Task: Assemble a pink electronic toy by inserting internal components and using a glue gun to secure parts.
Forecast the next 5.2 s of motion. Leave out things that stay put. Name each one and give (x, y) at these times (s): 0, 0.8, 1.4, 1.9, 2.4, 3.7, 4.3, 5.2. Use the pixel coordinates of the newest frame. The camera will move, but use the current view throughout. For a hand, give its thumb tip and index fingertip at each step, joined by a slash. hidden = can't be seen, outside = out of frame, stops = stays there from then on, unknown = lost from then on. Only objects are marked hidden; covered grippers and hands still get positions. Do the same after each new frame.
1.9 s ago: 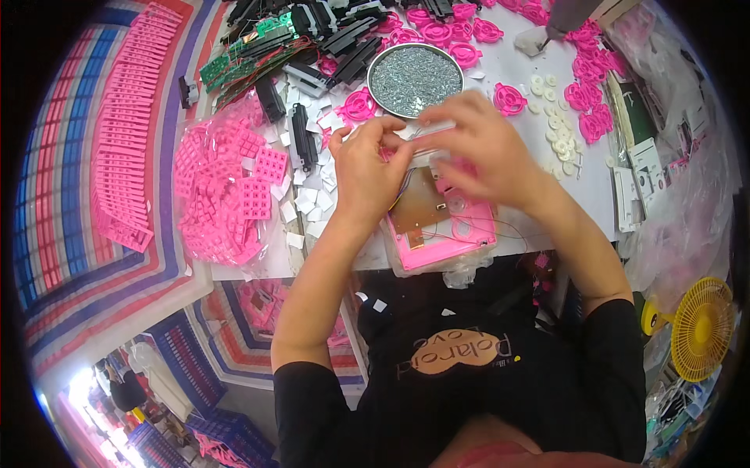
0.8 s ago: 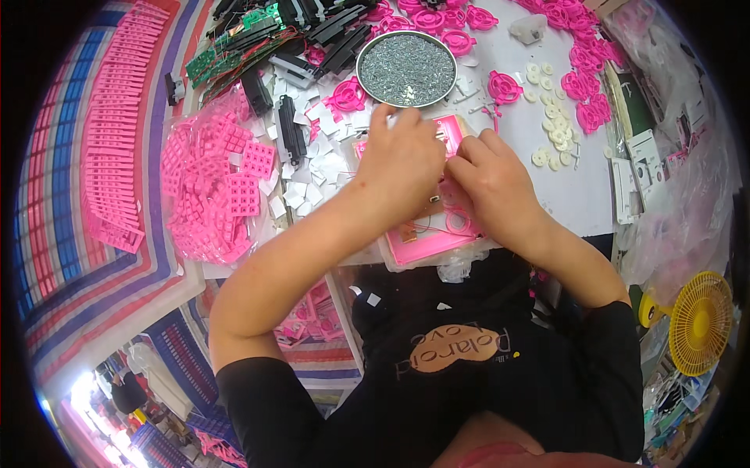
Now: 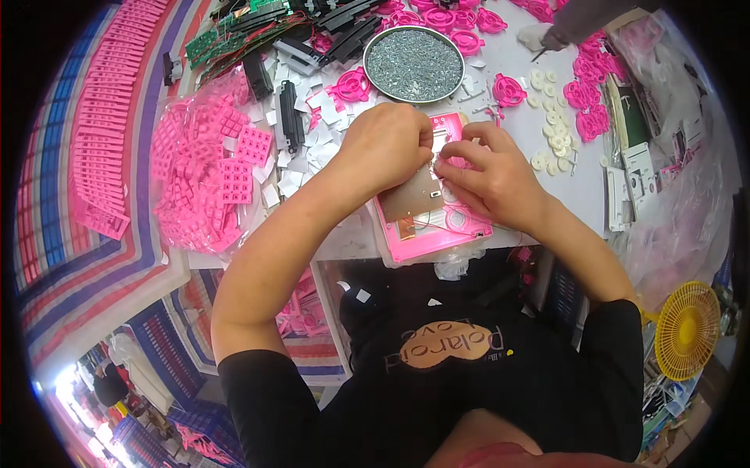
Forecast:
black and grey roller mechanism: hidden hidden hidden hidden hidden hidden (502, 38) (419, 182)
left hand: (423, 153)/(417, 146) (420, 130)/(417, 123) (389, 136)/(383, 125) (405, 148)/(403, 129) (401, 152)/(398, 147) (390, 168)/(384, 165) (377, 163)/(375, 156) (390, 174)/(391, 167)
right hand: (450, 179)/(448, 170) (451, 180)/(441, 166) (439, 151)/(432, 137) (418, 131)/(423, 133) (437, 151)/(425, 133) (543, 85)/(540, 76) (516, 64)/(521, 29) (449, 196)/(427, 155)

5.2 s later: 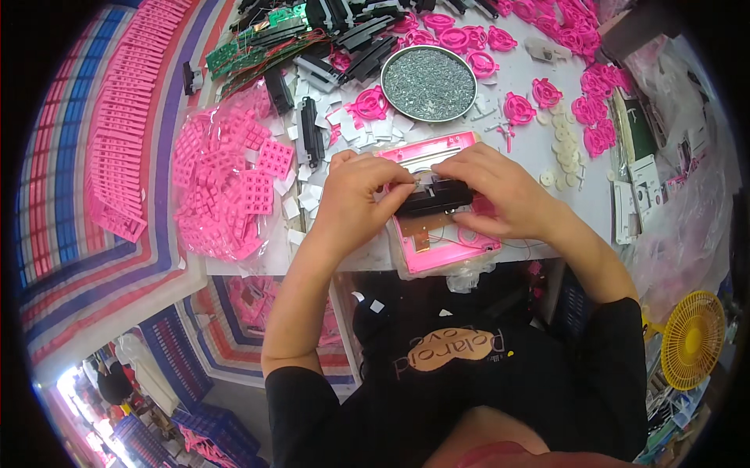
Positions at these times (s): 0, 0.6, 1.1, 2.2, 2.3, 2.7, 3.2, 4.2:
black and grey roller mechanism: (434, 198) (431, 203) (420, 203) (451, 195) (450, 196) (445, 190) (443, 198) (426, 196)
grey electric screwdriver: (642, 28) hidden hidden (604, 62) (631, 176) (621, 210) (602, 170) (558, 206)
left hand: (407, 189)/(407, 183) (412, 197)/(411, 186) (419, 180)/(414, 173) (433, 183)/(427, 180) (431, 203)/(430, 197) (438, 210)/(434, 200) (422, 222)/(417, 189) (422, 215)/(420, 181)
right hand: (462, 211)/(442, 172) (457, 213)/(434, 188) (454, 220)/(436, 187) (552, 76)/(515, 40) (576, 169)/(544, 117) (525, 240)/(516, 178) (489, 187)/(485, 147) (403, 209)/(418, 187)

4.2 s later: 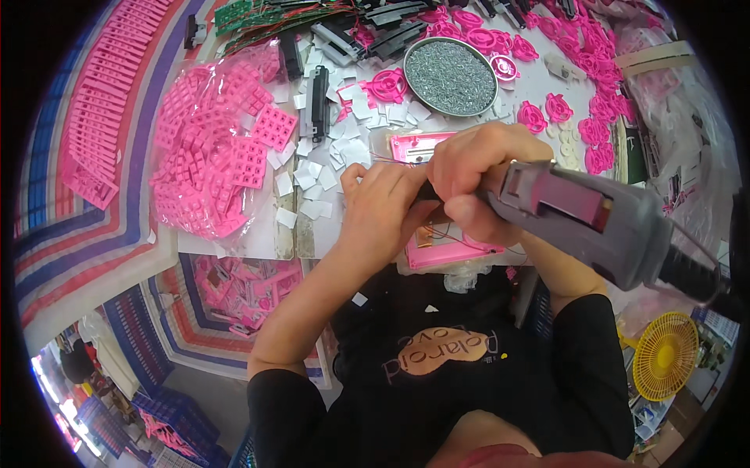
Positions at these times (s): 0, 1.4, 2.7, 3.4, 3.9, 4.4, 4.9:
pink toy front panel with brown circuit board: (443, 234) (443, 234) (443, 234) (443, 234) (443, 234) (443, 234) (327, 286)
black and grey roller mechanism: (427, 191) (446, 181) (430, 150) (490, 144) (490, 144) (401, 187) (305, 241)
grey electric screwdriver: (586, 220) (621, 68) (621, 68) (639, 80) (673, 163) (595, 105) (661, 44)
left hand: (427, 210)/(432, 174) (432, 203)/(421, 166) (436, 84)/(429, 75) (461, 149)/(460, 143) (469, 173)/(466, 164) (461, 162)/(454, 149) (288, 262)/(282, 230)
right hand: (439, 200)/(460, 179) (466, 205)/(458, 137) (461, 166)/(455, 137) (574, 84)/(544, 23) (565, 154)/(566, 113) (472, 117)/(476, 105) (564, 100)/(563, 90)

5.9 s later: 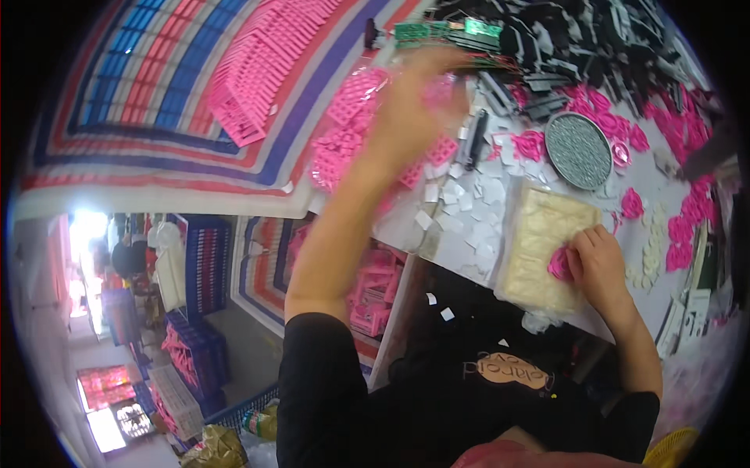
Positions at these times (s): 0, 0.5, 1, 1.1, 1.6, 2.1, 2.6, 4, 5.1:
pink toy front panel with keypad holes: hidden hidden (340, 96) (423, 138) (473, 177) (478, 190) (551, 200) (557, 209) (530, 209)
cartoon printed face card: hidden hidden hidden hidden hidden (734, 241) (683, 207) (536, 224) (525, 223)
left hand: (472, 107)/(453, 59) (245, 128)/(234, 138) (316, 145)/(285, 106) (385, 180)/(354, 118) (433, 203)/(433, 151) (428, 216)/(435, 168) (512, 216)/(521, 188) (516, 241)/(482, 169) (472, 186)/(483, 182)
right hand: (574, 252)/(577, 250) (562, 259)/(568, 254) (674, 201)/(675, 193) (702, 204)/(703, 199) (714, 236)/(714, 230) unknown

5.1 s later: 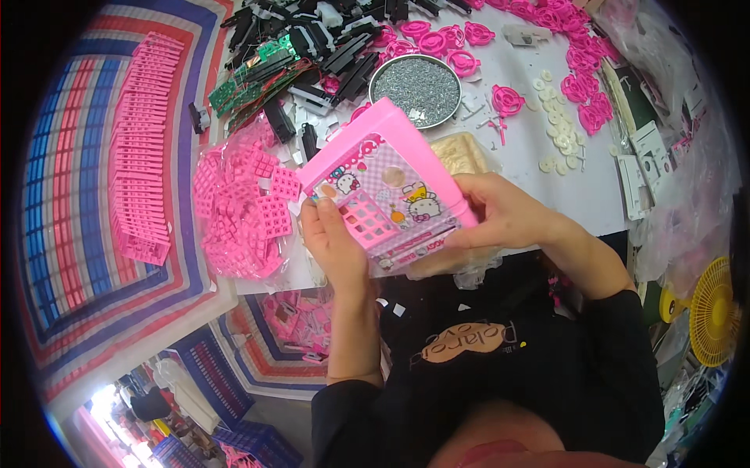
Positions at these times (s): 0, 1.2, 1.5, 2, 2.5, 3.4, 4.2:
pink toy front panel with keypad holes: (387, 185) (446, 216) (438, 206) (443, 196) (430, 197) stops
left hand: (323, 201)/(334, 188) (398, 192)/(391, 179) (399, 194)/(396, 173) (447, 254)/(451, 230) (453, 217)/(463, 229) (445, 246)/(450, 222) (422, 92)/(410, 91)
right hand: (448, 245)/(420, 196) (480, 178)/(452, 148) (476, 194)/(448, 152) (554, 136)/(554, 123) (472, 222)/(468, 211) (468, 201)/(466, 189) (495, 163)/(502, 143)

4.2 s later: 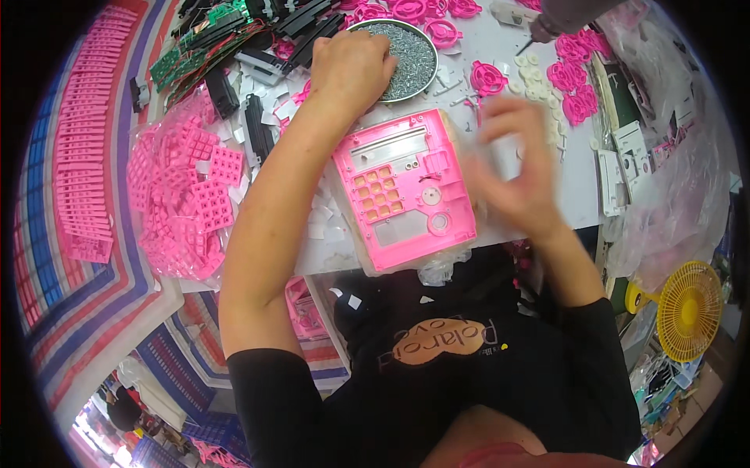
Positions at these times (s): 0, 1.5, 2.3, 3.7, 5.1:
grey electric screwdriver: (571, 14) (549, 189) outside hidden hidden
left hand: (394, 60)/(380, 58) (428, 213)/(424, 194) (218, 45)/(211, 48) (207, 112)/(181, 88) (234, 289)/(214, 261)
right hand: (480, 148)/(493, 126) (423, 199)/(431, 173) (490, 21)/outside (454, 204)/(416, 111) (439, 220)/(420, 213)

